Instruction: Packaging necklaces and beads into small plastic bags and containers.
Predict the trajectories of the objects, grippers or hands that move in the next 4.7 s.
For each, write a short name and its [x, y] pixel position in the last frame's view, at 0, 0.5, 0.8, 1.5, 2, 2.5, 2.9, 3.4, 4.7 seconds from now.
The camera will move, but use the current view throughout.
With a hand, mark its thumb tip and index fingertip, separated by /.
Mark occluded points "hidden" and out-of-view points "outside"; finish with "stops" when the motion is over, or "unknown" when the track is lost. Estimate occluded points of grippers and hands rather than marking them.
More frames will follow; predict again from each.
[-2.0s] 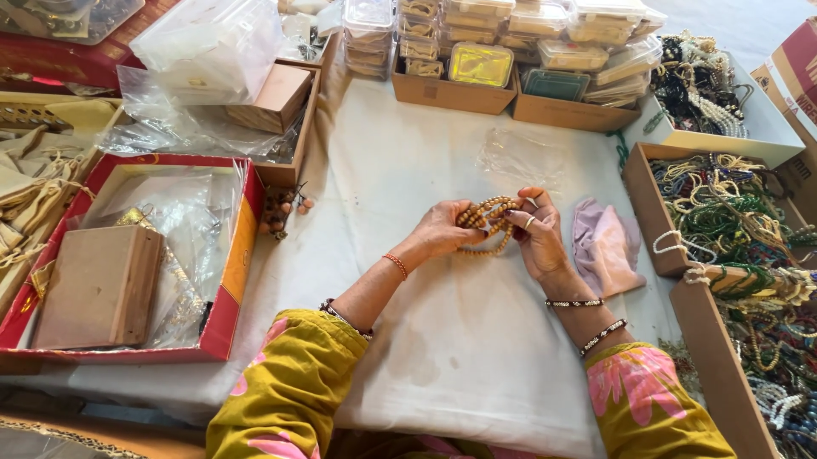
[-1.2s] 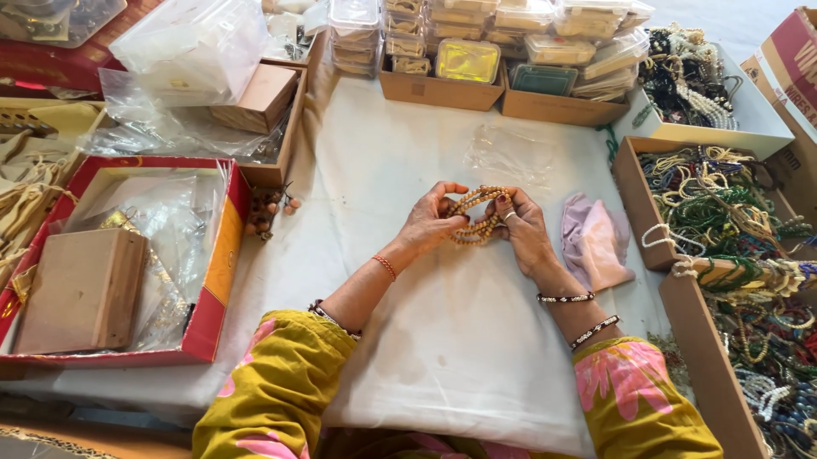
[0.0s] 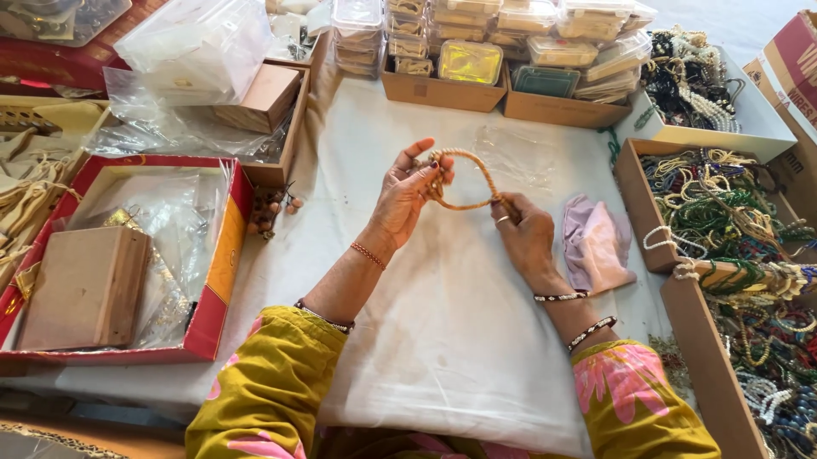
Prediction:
wooden bead necklace with maroon tassel: [460, 180] [457, 176] [440, 208] [466, 220] [482, 210] [489, 216] [451, 208] [458, 244] [470, 234]
left hand: [436, 164]/[436, 143] [389, 155]/[385, 140] [377, 149]/[375, 134] [422, 165]/[428, 147] [461, 206]/[466, 192] [490, 229]/[486, 237] [436, 163]/[440, 139] [471, 206]/[481, 211] [481, 236]/[477, 237]
right hand: [497, 204]/[497, 199] [542, 189]/[534, 188] [529, 199]/[541, 178] [456, 234]/[459, 231] [479, 218]/[482, 207] [495, 214]/[489, 195] [469, 229]/[465, 220] [480, 211]/[478, 198] [491, 224]/[487, 197]

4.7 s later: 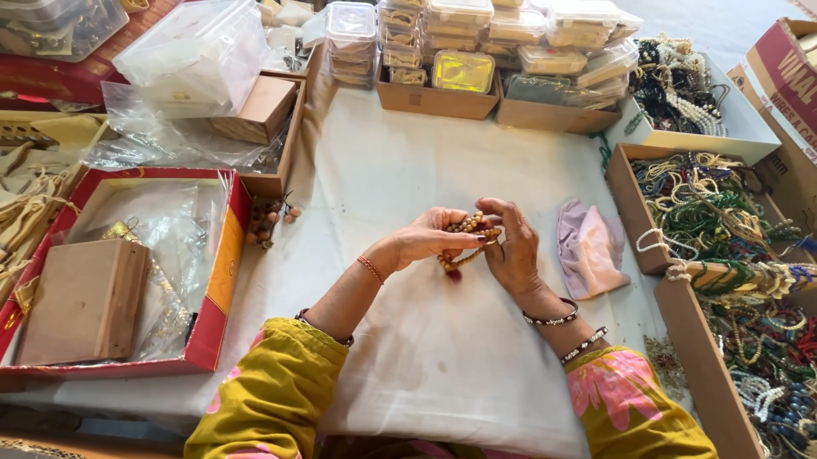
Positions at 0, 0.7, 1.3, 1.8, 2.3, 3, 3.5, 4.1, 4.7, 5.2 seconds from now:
wooden bead necklace with maroon tassel: [467, 238] [455, 220] [467, 239] [460, 232] [464, 219] [528, 194] [534, 194] [527, 192] [530, 195] [537, 203]
small clear plastic bag: [535, 97] [535, 97] [535, 97] [535, 97] [535, 97] [535, 97] [535, 97] [482, 152] [418, 213] [429, 198]
left hand: [478, 240]/[473, 241] [455, 205]/[459, 200] [465, 238]/[475, 230] [450, 224]/[442, 195] [451, 212]/[446, 187] [464, 212]/[461, 197] [515, 125]/[519, 117] [447, 147]/[458, 131] [479, 239]/[466, 220] [446, 232]/[443, 231]
right hand: [488, 227]/[483, 201] [465, 230]/[456, 214] [472, 233]/[459, 225] [467, 229]/[464, 219] [471, 223]/[460, 213] [537, 189]/[532, 187] [542, 190]/[541, 190] [536, 184]/[534, 187] [542, 185]/[538, 189] [546, 195]/[542, 197]

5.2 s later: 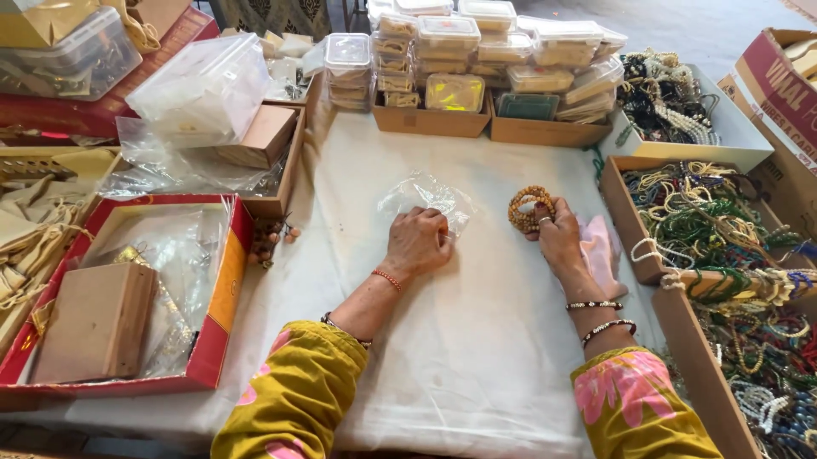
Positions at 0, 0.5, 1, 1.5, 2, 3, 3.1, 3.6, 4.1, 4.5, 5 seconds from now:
wooden bead necklace with maroon tassel: [530, 209] [528, 211] [528, 211] [501, 213] [479, 236] [476, 235] [477, 233] [476, 240] [472, 231] [467, 235] [463, 220]
left hand: [442, 240]/[440, 239] [447, 235]/[441, 224] [449, 234]/[443, 216] [434, 223]/[441, 221] [451, 245]/[461, 212] [458, 251]/[468, 201] [455, 251]/[463, 201] [456, 253]/[467, 205] [455, 251]/[461, 202] [452, 252]/[458, 202] [464, 256]/[482, 210]
right hand: [539, 202]/[535, 204] [537, 203]/[535, 206] [536, 205]/[534, 205] [515, 204]/[505, 202] [486, 230]/[479, 234] [484, 228]/[471, 216] [489, 222]/[472, 212] [486, 227]/[472, 213] [481, 233]/[470, 215] [476, 233]/[467, 222] [479, 230]/[476, 217]

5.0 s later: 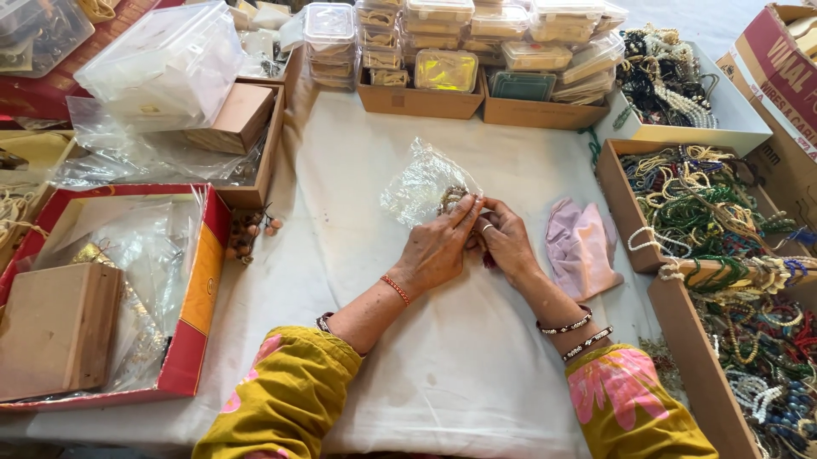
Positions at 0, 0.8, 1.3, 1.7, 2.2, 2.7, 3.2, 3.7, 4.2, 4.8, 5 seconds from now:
wooden bead necklace with maroon tassel: [458, 205] [435, 203] [435, 211] [448, 208] [449, 245] [466, 229] [454, 217] [458, 223] [476, 215] hidden hidden
small clear plastic bag: [429, 186] [423, 193] [426, 198] [446, 186] [450, 220] [471, 203] [470, 199] [470, 207] [484, 207] [479, 220] [477, 229]
left hand: [459, 242]/[478, 196] [453, 240]/[464, 190] [452, 236]/[465, 186] [416, 182]/[440, 134] [414, 194]/[451, 163] [455, 208]/[459, 206] [443, 201]/[445, 191] [448, 194]/[454, 157] [476, 205]/[478, 177] [456, 238]/[455, 239] [454, 258]/[453, 249]
right hand: [475, 216]/[471, 202] [475, 239]/[465, 198] [491, 209]/[491, 202] [512, 192]/[508, 190] [487, 213]/[472, 214] [509, 192]/[496, 194] [485, 212]/[527, 171] [488, 209]/[489, 196] [491, 206]/[500, 195] [510, 195]/[496, 193] [503, 196]/[487, 194]

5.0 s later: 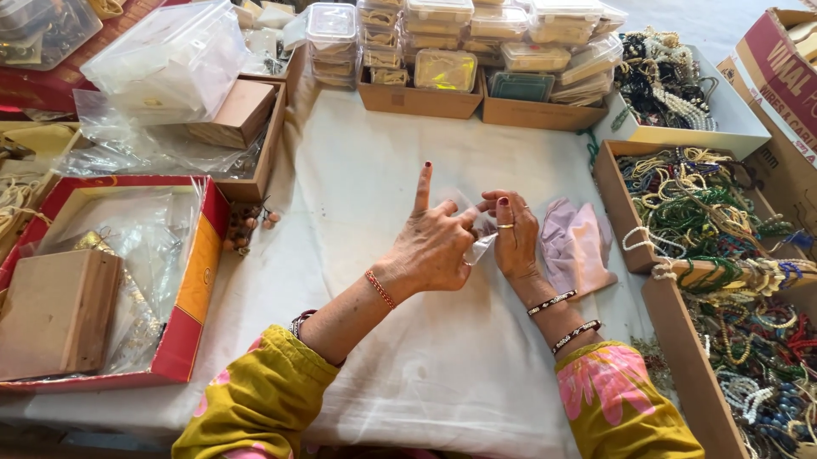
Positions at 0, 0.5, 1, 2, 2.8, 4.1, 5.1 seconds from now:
small clear plastic bag: [477, 229] [473, 226] [471, 233] [456, 220] [461, 230] [468, 195] [467, 204]
left hand: [454, 257]/[454, 249] [462, 258]/[471, 243] [477, 272]/[478, 238] [454, 250]/[464, 233] [463, 253]/[448, 241] [444, 201]/[447, 203] [450, 213]/[456, 205]
right hand: [504, 196]/[488, 195] [496, 198]/[477, 206] [494, 198]/[476, 208] [480, 207]/[470, 208] [466, 217]/[470, 217] [493, 195]/[486, 197] [502, 197]/[490, 197]

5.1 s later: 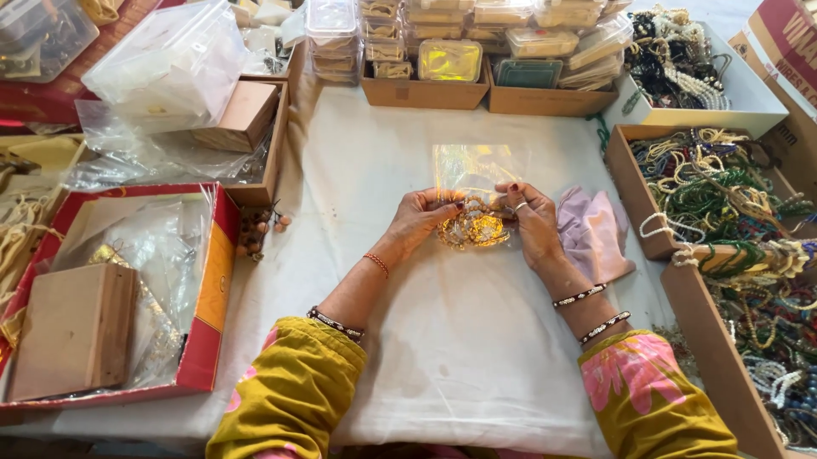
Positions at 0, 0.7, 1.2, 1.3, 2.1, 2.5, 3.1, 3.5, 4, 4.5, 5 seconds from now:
wooden bead necklace with maroon tassel: [472, 227] [464, 233] [466, 244] [466, 243] [468, 238] [466, 243] [463, 224] [459, 235] stops
small clear plastic bag: [475, 198] [469, 205] [464, 222] [464, 219] [474, 224] [473, 231] [471, 213] [468, 221] [467, 209] [469, 216] [470, 222]
left hand: [458, 207]/[464, 198] [452, 213]/[459, 203] [457, 219]/[465, 207] [460, 215]/[466, 200] [455, 217]/[452, 190] [449, 225]/[461, 218] [455, 226]/[455, 209] [451, 214]/[446, 208] [446, 197]/[440, 180] [452, 217]/[451, 213] [451, 221]/[458, 210]
right hand: [510, 188]/[498, 189] [490, 207]/[489, 202] [487, 220]/[485, 207] [486, 222]/[484, 208] [494, 218]/[491, 212] [490, 218]/[491, 218] [498, 203]/[498, 191] [479, 217]/[476, 210] [480, 216]/[480, 211] [489, 208]/[485, 210] [491, 207]/[491, 208]

